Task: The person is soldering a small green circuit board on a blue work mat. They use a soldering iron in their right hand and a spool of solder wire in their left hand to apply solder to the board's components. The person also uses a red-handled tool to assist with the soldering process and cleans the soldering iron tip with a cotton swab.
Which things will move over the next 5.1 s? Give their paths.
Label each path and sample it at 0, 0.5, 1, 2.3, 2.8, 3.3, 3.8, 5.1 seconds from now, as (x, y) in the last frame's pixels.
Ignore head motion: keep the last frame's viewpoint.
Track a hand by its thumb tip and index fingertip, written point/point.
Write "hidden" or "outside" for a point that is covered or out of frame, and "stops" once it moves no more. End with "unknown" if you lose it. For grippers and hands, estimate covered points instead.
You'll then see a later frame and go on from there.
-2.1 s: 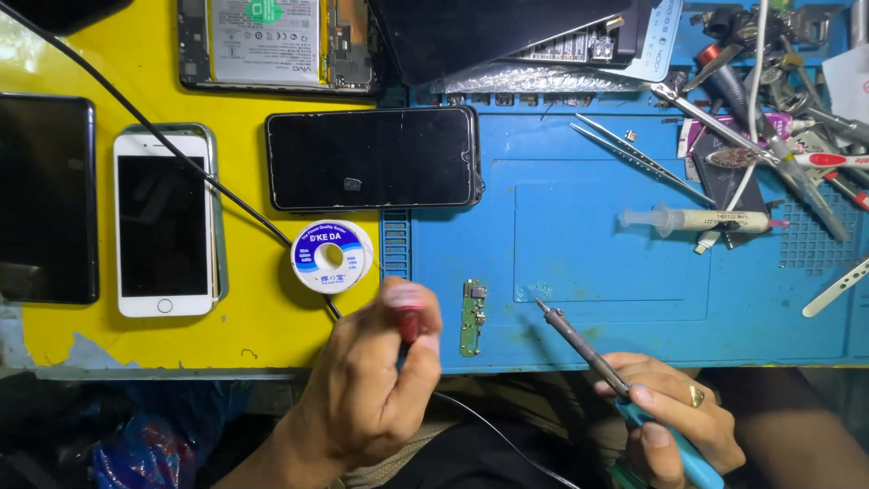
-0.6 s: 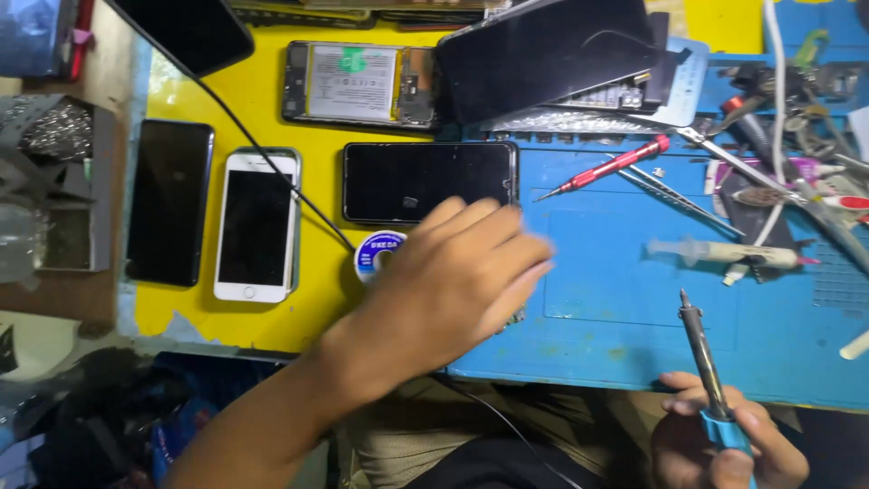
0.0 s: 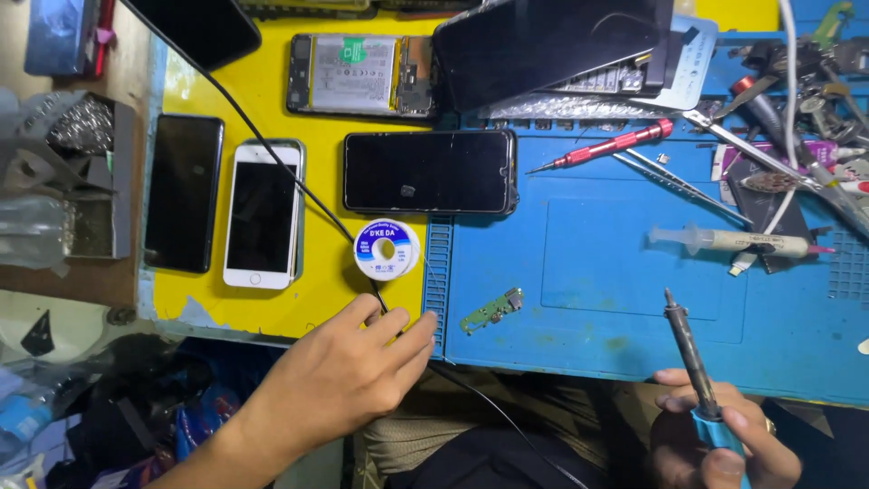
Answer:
soldering iron with blue handle: (706, 401) (653, 393) (638, 388) (580, 394) (582, 396) (584, 400) (580, 394) (579, 395)
small green circuit board: (492, 311) (492, 311) (489, 287) (499, 291) stops
left hand: (413, 346)/(419, 340) (411, 327)/(429, 316) (466, 292)/(475, 277) (465, 272)/(460, 282) (469, 274)/(461, 284) (469, 272)/(465, 283) (471, 275)/(466, 285) (481, 283)/(467, 292)
right hand: (732, 440)/(730, 410) (668, 440)/(668, 390) (669, 410)/(631, 391) (604, 399)/(604, 423) (608, 405)/(603, 420) (615, 413)/(605, 418) (601, 406)/(597, 417) (598, 414)/(595, 411)

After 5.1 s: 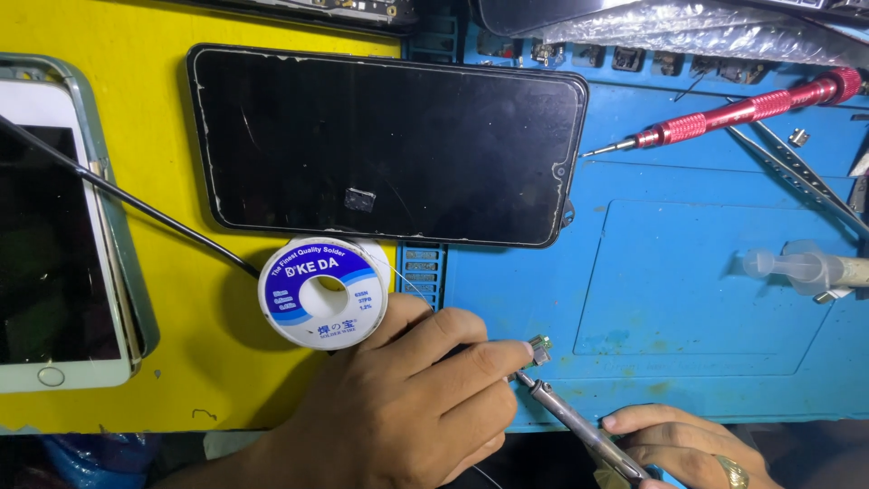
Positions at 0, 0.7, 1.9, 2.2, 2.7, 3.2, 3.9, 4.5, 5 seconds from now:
small green circuit board: (534, 352) (536, 350) (532, 354) (521, 362) (522, 365) (527, 361) stops
left hand: (513, 376)/(490, 396) (532, 365)/(493, 398) (509, 390)/(495, 392) (500, 413)/(512, 397) (497, 408)/(510, 389) (503, 393)/(512, 375) stops

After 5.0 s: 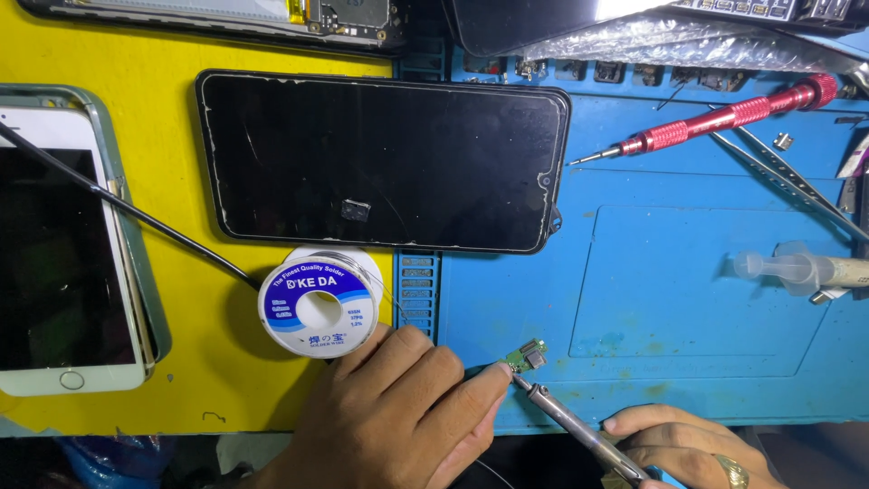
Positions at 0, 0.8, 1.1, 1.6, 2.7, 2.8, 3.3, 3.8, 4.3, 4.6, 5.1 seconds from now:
soldering iron with blue handle: (597, 443) (602, 445) (622, 462) outside (660, 469) (658, 477) (640, 451) (651, 480) outside outside (629, 202)
small green circuit board: (517, 359) (516, 356) (511, 354) (493, 356) (515, 344) stops
left hand: (492, 391)/(499, 371) (491, 384)/(497, 374) (501, 400)/(500, 391) (454, 470)/(465, 447) (503, 352)/(494, 408) (504, 354)/(491, 413) (502, 348)/(487, 408) (505, 370)/(496, 415) (392, 466)/(391, 470) outside outside
right hand: (630, 474)/(621, 462) (638, 478)/(625, 471) outside outside outside/(667, 465) outside/(666, 476) (669, 459)/(645, 453) outside/(651, 473) outside/(764, 488) outside (669, 180)/(629, 205)

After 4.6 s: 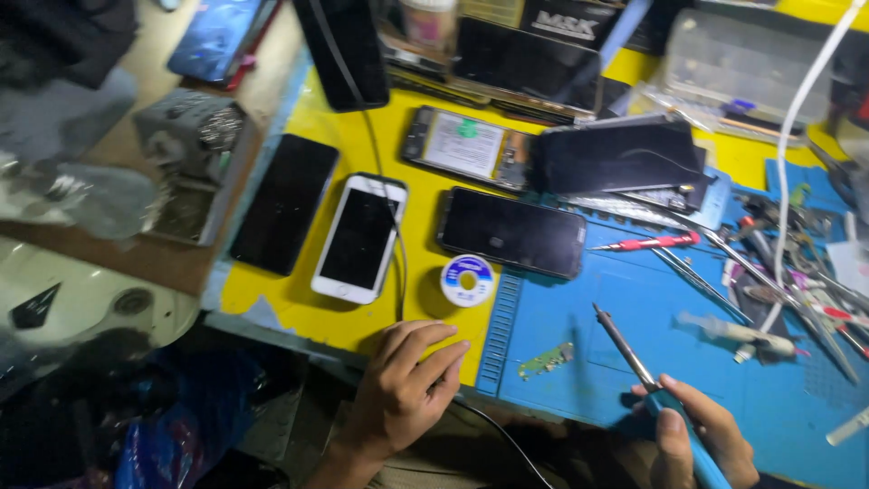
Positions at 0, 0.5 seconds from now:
soldering iron with blue handle: (654, 391) (631, 333)
left hand: (459, 355)/(463, 344) (406, 388)/(406, 379)
right hand: (670, 407)/(663, 377) (657, 319)/(631, 337)

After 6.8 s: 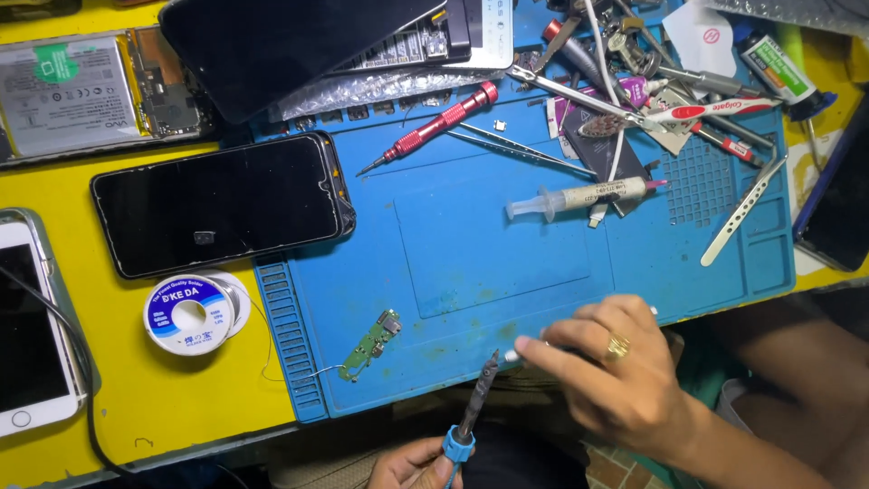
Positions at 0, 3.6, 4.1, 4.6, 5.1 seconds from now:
soldering iron with blue handle: (464, 432) (437, 373) (423, 386) (404, 402) (452, 406)
flux syringe: (584, 197) (584, 197) (591, 307) (669, 70) (669, 70)
left hand: (452, 457)/(467, 440) (434, 407)/(462, 387) unknown
right hand: (565, 336)/(530, 325) outside (646, 307)/(615, 284) (597, 300)/(643, 277) (494, 451)/(460, 423)

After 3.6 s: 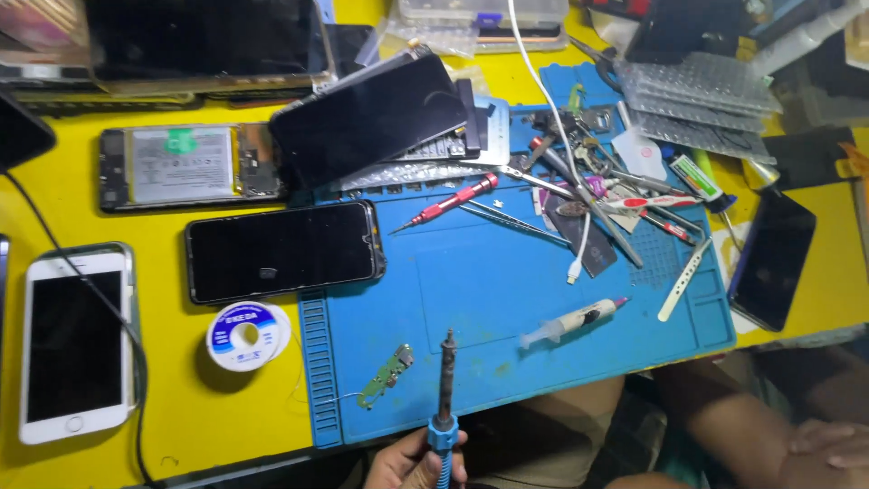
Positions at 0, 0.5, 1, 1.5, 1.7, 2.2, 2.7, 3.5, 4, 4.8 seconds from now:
soldering iron with blue handle: (444, 418) (435, 424) (423, 432) (474, 417) (507, 401) (509, 397) (508, 392) (517, 411) (494, 434) (490, 438)
small green circuit board: (384, 376) (384, 376) (384, 376) (384, 376) (384, 376) (384, 376) (384, 376) (384, 376) (406, 361) (411, 363)
flux syringe: (573, 322) (572, 354) (627, 180) (627, 180) (627, 180) (627, 180) (627, 180) hidden hidden hidden
right hand: outside/(835, 470) (623, 355)/(598, 332) (584, 339)/(616, 313) (506, 461)/(482, 429) (524, 431)/(487, 401) (518, 444)/(491, 424) (484, 441)/(476, 403) (529, 424)/(491, 411) (516, 444)/(505, 443) (511, 450)/(504, 445)

